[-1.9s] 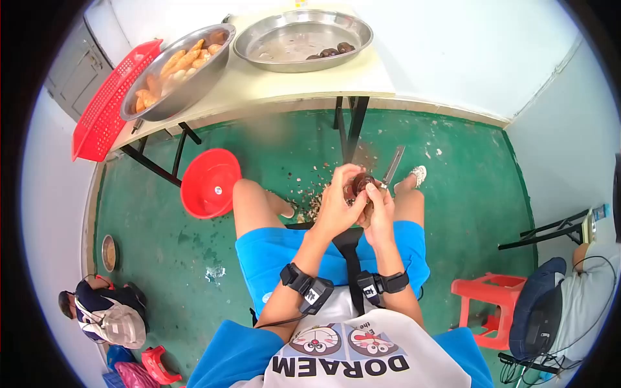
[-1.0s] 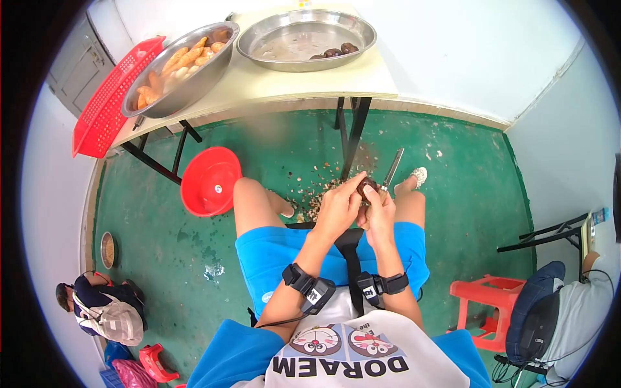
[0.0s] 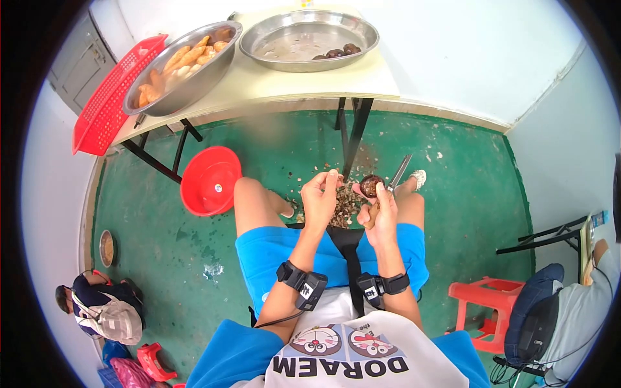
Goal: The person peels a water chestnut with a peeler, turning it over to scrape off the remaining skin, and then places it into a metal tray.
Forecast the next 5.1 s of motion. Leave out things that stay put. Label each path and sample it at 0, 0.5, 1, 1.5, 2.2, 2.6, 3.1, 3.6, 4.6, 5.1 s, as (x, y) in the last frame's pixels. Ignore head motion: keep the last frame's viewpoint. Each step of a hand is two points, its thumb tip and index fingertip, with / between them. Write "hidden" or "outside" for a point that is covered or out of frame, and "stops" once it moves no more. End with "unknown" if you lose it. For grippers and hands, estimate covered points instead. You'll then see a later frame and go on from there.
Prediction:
dark brown water chestnut: (371, 185) (368, 184) (362, 185) (364, 190) (359, 193) (360, 191) stops
metal peeler with wooden handle: (395, 180) (392, 178) (386, 178) stops
left hand: (335, 173)/(338, 177) (335, 172)/(335, 172) (361, 191)/(366, 172) (361, 188)/(363, 184) (340, 175)/(338, 173) (342, 177)/(341, 169) (358, 189)/(361, 173) (352, 188)/(357, 175) (356, 192)/(360, 179) (354, 183)/(354, 180)
right hand: (381, 183)/(368, 185) (376, 183)/(372, 189) (373, 184)/(365, 190) (372, 183)/(366, 194) (370, 183)/(363, 195) (370, 185)/(364, 191) (370, 186)/(365, 186) (365, 189)/(358, 191) (373, 185)/(364, 189) (371, 185)/(361, 189)

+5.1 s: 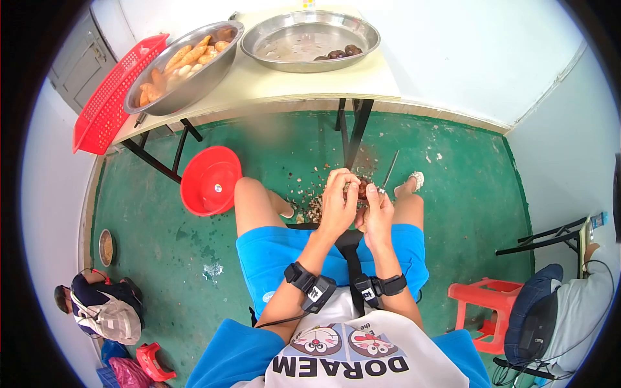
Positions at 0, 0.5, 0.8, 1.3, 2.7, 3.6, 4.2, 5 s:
left hand: (355, 184)/(356, 180) (326, 171)/(330, 169) (327, 177)/(322, 169) (331, 182)/(332, 178) (333, 175)/(332, 167) (329, 173)/(331, 191) (342, 184)/(338, 197) (332, 179)/(331, 190)

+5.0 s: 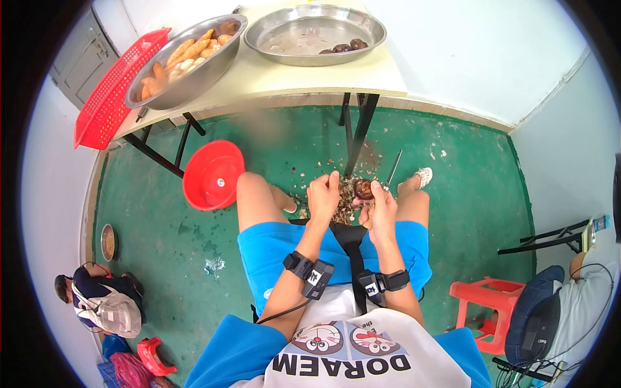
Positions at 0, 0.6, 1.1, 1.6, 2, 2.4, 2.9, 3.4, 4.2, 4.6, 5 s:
metal peeler with wooden handle: (391, 178) (390, 177) (379, 176) (390, 177) (390, 178) (393, 178) (380, 176) (373, 177) (390, 176) (383, 176) (381, 178)
left hand: (336, 175)/(335, 185) (355, 175)/(360, 192) (353, 174)/(361, 185) (365, 178)/(369, 189) (368, 179)/(371, 192) (368, 179)/(372, 189) (354, 173)/(364, 189) (347, 172)/(358, 186) (355, 175)/(361, 177) (354, 172)/(363, 184) (358, 175)/(356, 195)
right hand: (375, 182)/(365, 190) (376, 182)/(367, 189) (357, 188)/(363, 186) (371, 186)/(370, 195) (374, 185)/(370, 196) (376, 183)/(372, 199) (363, 186)/(364, 192) (355, 191)/(360, 184) (364, 187)/(363, 189) (365, 188)/(365, 194) (363, 193)/(363, 204)

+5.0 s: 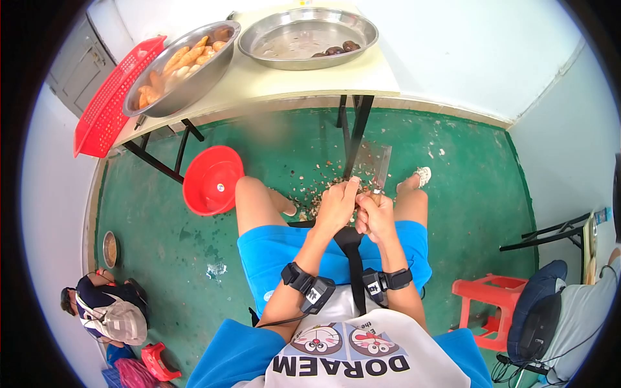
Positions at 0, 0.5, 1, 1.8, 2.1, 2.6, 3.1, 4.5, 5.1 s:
dark brown water chestnut: (353, 198) (343, 197) (335, 183) (347, 193) (349, 199) (348, 202) (336, 187) (337, 181) (345, 180)
metal peeler with wooden handle: (376, 178) (374, 179) (384, 177) (364, 178) (368, 178) (369, 178) (391, 179) (384, 178) (369, 176)
left hand: (353, 176)/(352, 196) (337, 183)/(348, 199) (325, 167)/(343, 175) (332, 165)/(351, 178) (339, 168)/(357, 188) (339, 169)/(358, 193) (326, 169)/(345, 181) (324, 175)/(337, 167) (332, 176)/(343, 165)
right hand: (358, 194)/(359, 205) (353, 196)/(355, 205) (366, 188)/(370, 194) (343, 200)/(347, 186) (353, 191)/(351, 192) (355, 188)/(355, 194) (371, 186)/(374, 194) (364, 188)/(364, 187) (352, 187)/(351, 187)

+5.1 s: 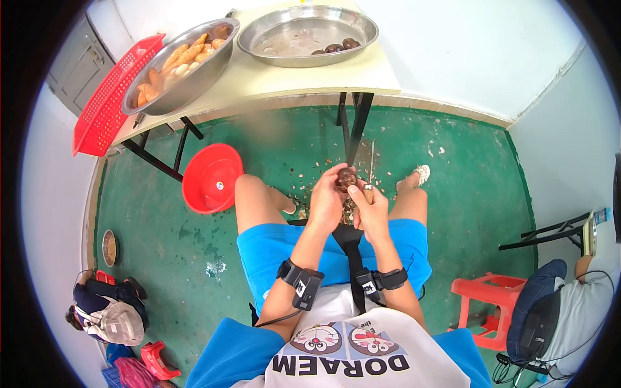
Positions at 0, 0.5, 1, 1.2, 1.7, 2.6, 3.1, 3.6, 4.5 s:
dark brown water chestnut: (346, 178) (370, 180) (367, 181) (369, 181) (358, 179) (375, 172) (367, 177) (338, 173) (318, 174)
metal peeler with wooden handle: (371, 175) (393, 174) (391, 173) (392, 174) (371, 183) (396, 171) (391, 172) (385, 172) (333, 182)
left hand: (334, 175)/(345, 164) (338, 176)/(322, 164) (319, 166)/(327, 174) (313, 156)/(325, 161) (313, 162)/(360, 166) (310, 162)/(352, 169) (334, 163)/(349, 166) (334, 160)/(350, 162) (308, 159)/(317, 162)
right hand: (354, 186)/(353, 185) (368, 185)/(375, 180) (365, 186)/(374, 180) (366, 186)/(374, 180) (357, 184)/(356, 179) (380, 173)/(376, 168) (369, 178)/(372, 171) (366, 183)/(363, 177) (338, 200)/(344, 192)

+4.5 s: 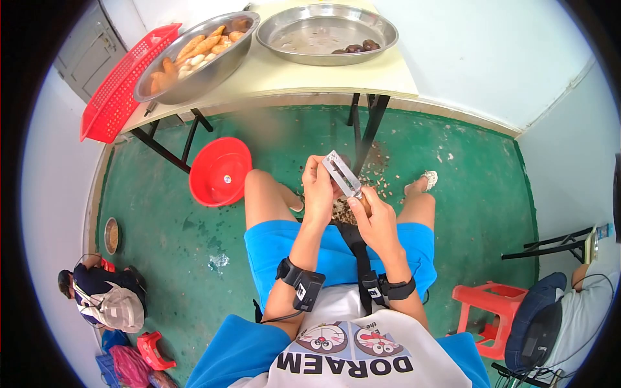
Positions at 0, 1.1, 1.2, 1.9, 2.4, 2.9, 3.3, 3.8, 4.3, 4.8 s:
dark brown water chestnut: (333, 173) (338, 173) (339, 173) (343, 169) (339, 175) (338, 176) (339, 174) (345, 171) stops
metal peeler with wooden handle: (347, 181) (351, 178) (352, 177) (380, 173) (350, 179) (349, 180) (350, 178) (357, 174) (359, 173) (376, 171)
left hand: (324, 157)/(332, 161) (332, 161)/(329, 166) (336, 163)/(332, 167) (332, 159)/(342, 163) (326, 161)/(337, 163) (325, 163)/(333, 162) (326, 161)/(329, 165) (335, 164)/(337, 167) stops
right hand: (352, 200)/(357, 192) (354, 195)/(356, 195) (355, 193)/(356, 195) (379, 183)/(369, 192) (358, 196)/(363, 188) (355, 196)/(360, 187) (355, 195)/(359, 186) (361, 190)/(364, 186) (362, 189)/(358, 191) (374, 184)/(360, 192)

